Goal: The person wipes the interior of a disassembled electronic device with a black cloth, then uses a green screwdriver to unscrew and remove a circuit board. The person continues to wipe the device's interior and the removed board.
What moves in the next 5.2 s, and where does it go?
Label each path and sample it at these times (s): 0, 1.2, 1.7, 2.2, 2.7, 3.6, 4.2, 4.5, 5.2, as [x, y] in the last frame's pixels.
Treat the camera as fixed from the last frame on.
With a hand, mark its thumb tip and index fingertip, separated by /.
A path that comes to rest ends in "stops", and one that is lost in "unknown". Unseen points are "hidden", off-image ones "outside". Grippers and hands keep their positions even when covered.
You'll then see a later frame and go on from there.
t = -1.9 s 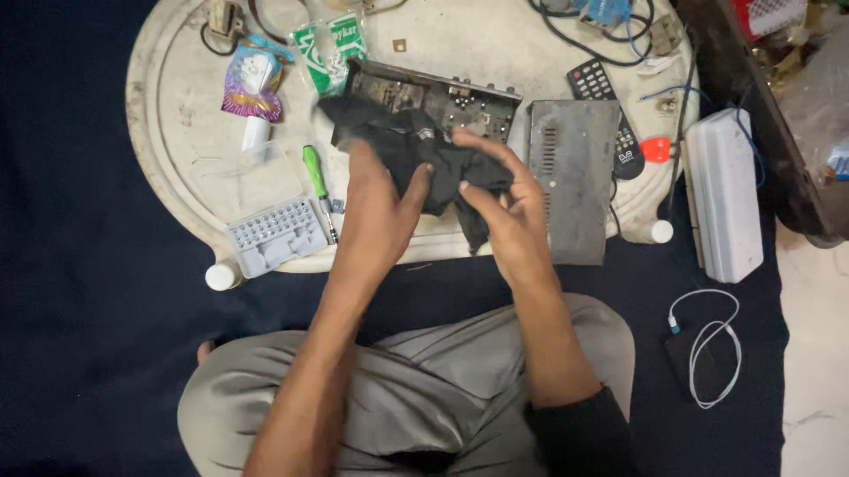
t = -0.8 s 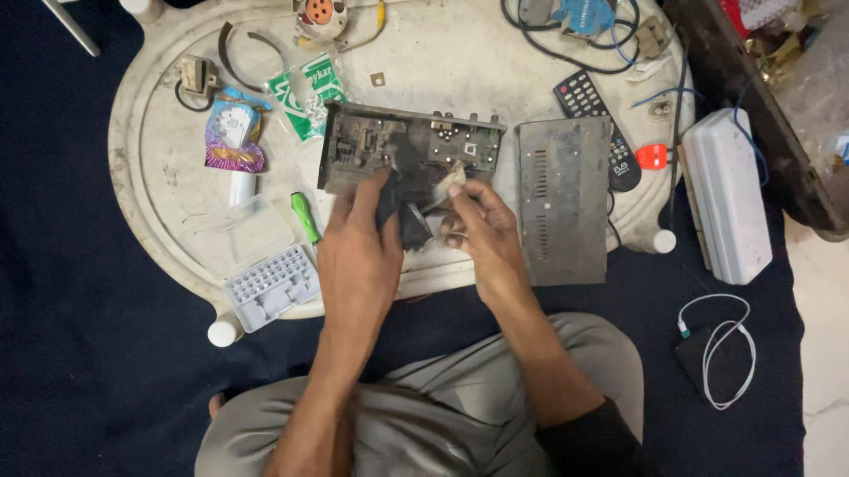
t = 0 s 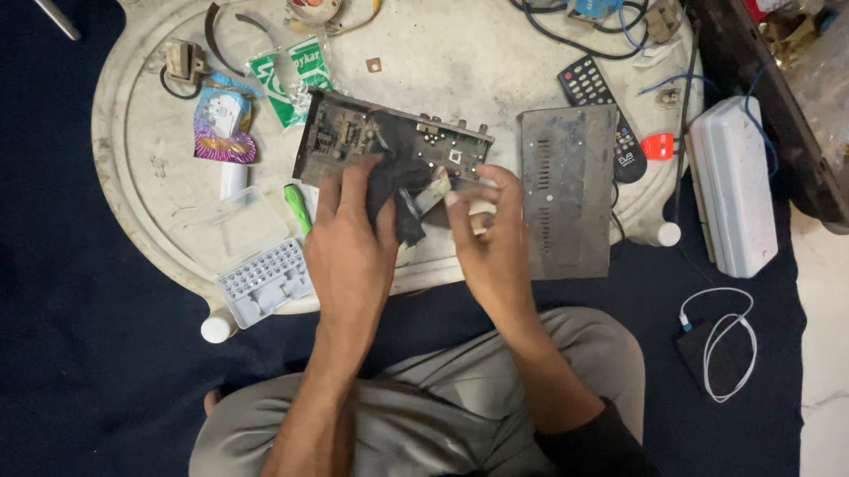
black cloth: [395, 175] [437, 201] [412, 181] [413, 189] [424, 193] [447, 186] [428, 193] [429, 199] [432, 202]
open electronic device chassis with circuit boards: [393, 151] [390, 160] [385, 160] [379, 170] stops
left hand: [386, 200]/[373, 156] [424, 234]/[441, 200] [391, 209]/[400, 169] [408, 217]/[419, 188] [397, 216]/[417, 179] [463, 216]/[440, 163] [433, 210]/[404, 165] [430, 208]/[413, 173] [448, 211]/[417, 183]
right hand: [452, 197]/[479, 166] [457, 224]/[450, 212] [445, 231]/[438, 203] [436, 240]/[438, 222] [471, 199]/[481, 207] [471, 208]/[479, 170] [475, 194]/[468, 181] [463, 201]/[465, 189] [474, 196]/[475, 186]

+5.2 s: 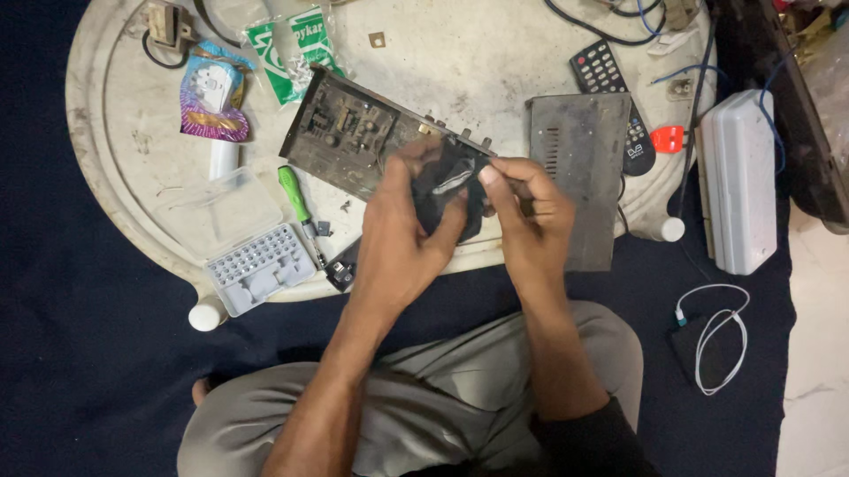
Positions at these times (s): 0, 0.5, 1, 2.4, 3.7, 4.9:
black cloth: [446, 183] [421, 186] [407, 180] [443, 185] [428, 179] [384, 165]
left hand: [462, 194]/[431, 161] [422, 174]/[396, 157] [399, 157]/[376, 142] [448, 214]/[448, 163] [420, 203]/[420, 153] [379, 158]/[360, 139]
right hand: [487, 178]/[488, 167] [482, 183]/[471, 162] [514, 175]/[482, 163] [481, 188]/[493, 184] [470, 187]/[477, 154] [535, 159]/[503, 169]

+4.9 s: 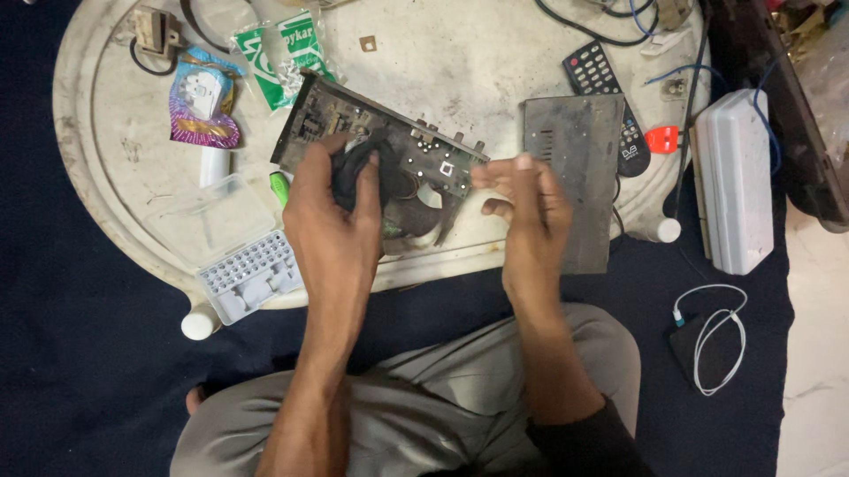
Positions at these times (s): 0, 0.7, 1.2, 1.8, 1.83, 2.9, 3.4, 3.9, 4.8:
black cloth: [371, 170] [383, 156] [435, 159] [410, 156] [406, 153] [388, 153] [426, 156] [415, 163] [420, 165]
open electronic device chassis with circuit boards: [378, 156] [382, 155] [377, 155] [374, 156] [372, 155] [364, 156] [359, 152] [363, 155] [348, 152]
left hand: [366, 162]/[346, 143] [398, 175]/[372, 128] [449, 208]/[462, 184] [432, 204]/[443, 178] [429, 204]/[438, 176] [411, 199]/[416, 163] [438, 203]/[444, 168] [438, 199]/[427, 162] [422, 196]/[423, 176]
right hand: [523, 161]/[492, 170] [500, 177]/[498, 159] [481, 179]/[488, 159] [486, 170]/[480, 158] [486, 171]/[478, 159] [479, 168]/[472, 152] [472, 172]/[466, 153] [474, 170]/[468, 155] [463, 174]/[459, 158]

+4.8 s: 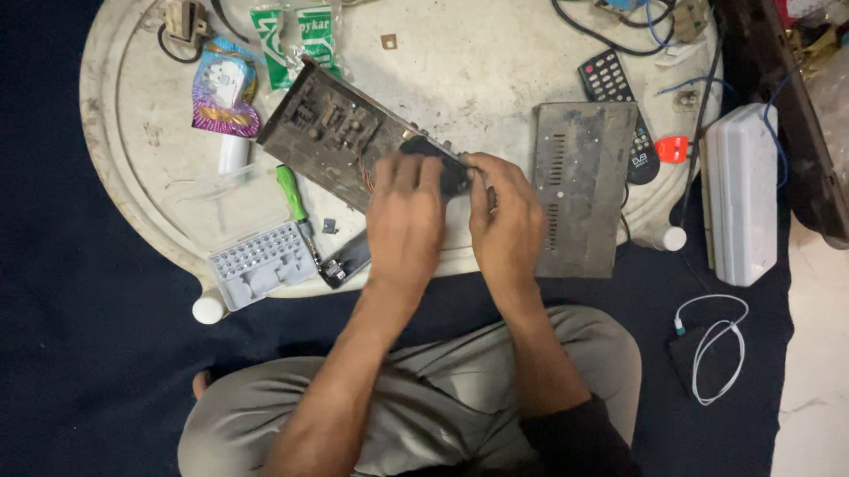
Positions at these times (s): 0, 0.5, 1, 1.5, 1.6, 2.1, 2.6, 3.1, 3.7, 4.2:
black cloth: [434, 162] [434, 175] [409, 192] [418, 203] [444, 210] [385, 149] [382, 168] [406, 160] [385, 132] [384, 140]
left hand: [435, 192]/[437, 173] [423, 164]/[411, 148] [397, 170]/[388, 158] [440, 267]/[407, 178] [442, 262]/[412, 182] [384, 182]/[349, 113] [384, 149]/[353, 118] [396, 165]/[381, 135] [393, 152]/[386, 109] [391, 172]/[396, 115]
right hand: [476, 172]/[473, 156] [476, 176]/[475, 162] [435, 215]/[447, 164] [454, 205]/[449, 172] [476, 221]/[480, 177] [459, 193]/[464, 150] [430, 199]/[440, 161] [422, 205]/[437, 170] [432, 187]/[456, 136] [429, 187]/[453, 132]

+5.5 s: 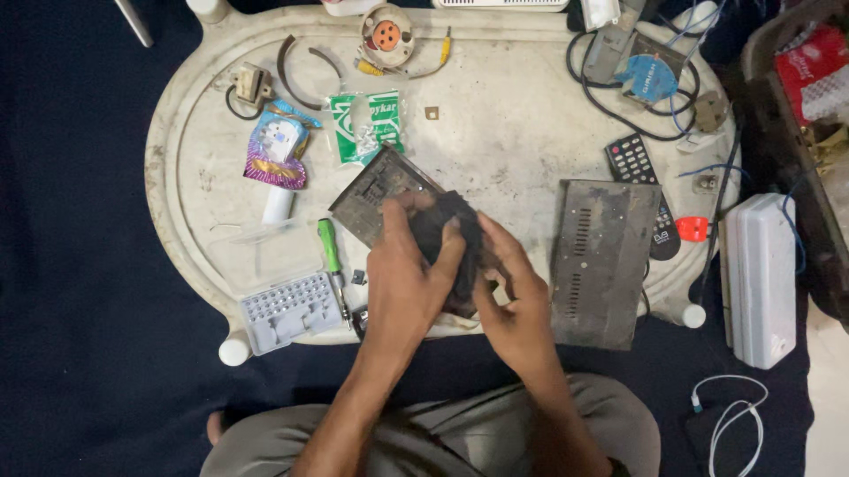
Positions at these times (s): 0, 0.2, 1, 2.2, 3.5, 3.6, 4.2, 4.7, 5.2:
black cloth: [447, 241] [464, 252] [413, 213] [425, 230] [438, 249] [427, 245] [459, 251] [456, 258] [438, 222]
open electronic device chassis with circuit boards: [414, 225] [414, 225] [420, 222] [433, 223] [437, 221] [436, 218] [432, 216] [433, 213] [430, 208]
left hand: [453, 229]/[422, 204] [465, 232]/[450, 215] [401, 210]/[377, 165] [412, 230]/[409, 186] [414, 250]/[423, 206] [409, 254]/[410, 209] [434, 277]/[465, 219] [436, 250]/[449, 226] [448, 250]/[433, 198]
right hand: [479, 277]/[488, 220] [480, 275]/[496, 219] [467, 264]/[466, 242] [470, 251]/[475, 239] [471, 254]/[478, 236] [471, 255]/[477, 234] [484, 267]/[492, 240] [487, 262]/[490, 246] [470, 262]/[487, 231]

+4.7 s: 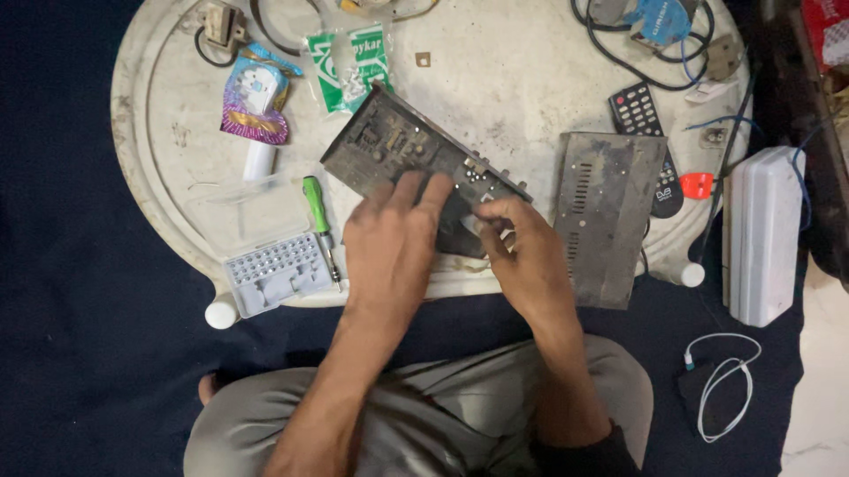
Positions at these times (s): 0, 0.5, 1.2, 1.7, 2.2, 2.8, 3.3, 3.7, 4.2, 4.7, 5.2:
black cloth: [448, 223] [429, 183] [429, 192] [425, 199] [406, 196] [434, 207] [439, 213] [383, 170] [343, 170] [433, 192] [405, 174]
left hand: [427, 213]/[441, 187] [439, 213]/[424, 155] [447, 207]/[420, 158] [431, 205]/[394, 167] [401, 206]/[372, 162] [428, 203]/[433, 184] [415, 221]/[420, 203] [367, 173]/[338, 147] [313, 146]/[325, 143] [421, 199]/[403, 158] [412, 190]/[382, 154]
right hand: [482, 226]/[485, 209] [464, 226]/[483, 193] [459, 232]/[469, 202] [453, 223]/[461, 202] [458, 214]/[464, 197] [468, 202]/[475, 188] [470, 197]/[478, 184] [462, 198]/[471, 185] [444, 215]/[456, 206] [453, 220]/[460, 193] [450, 211]/[458, 193]

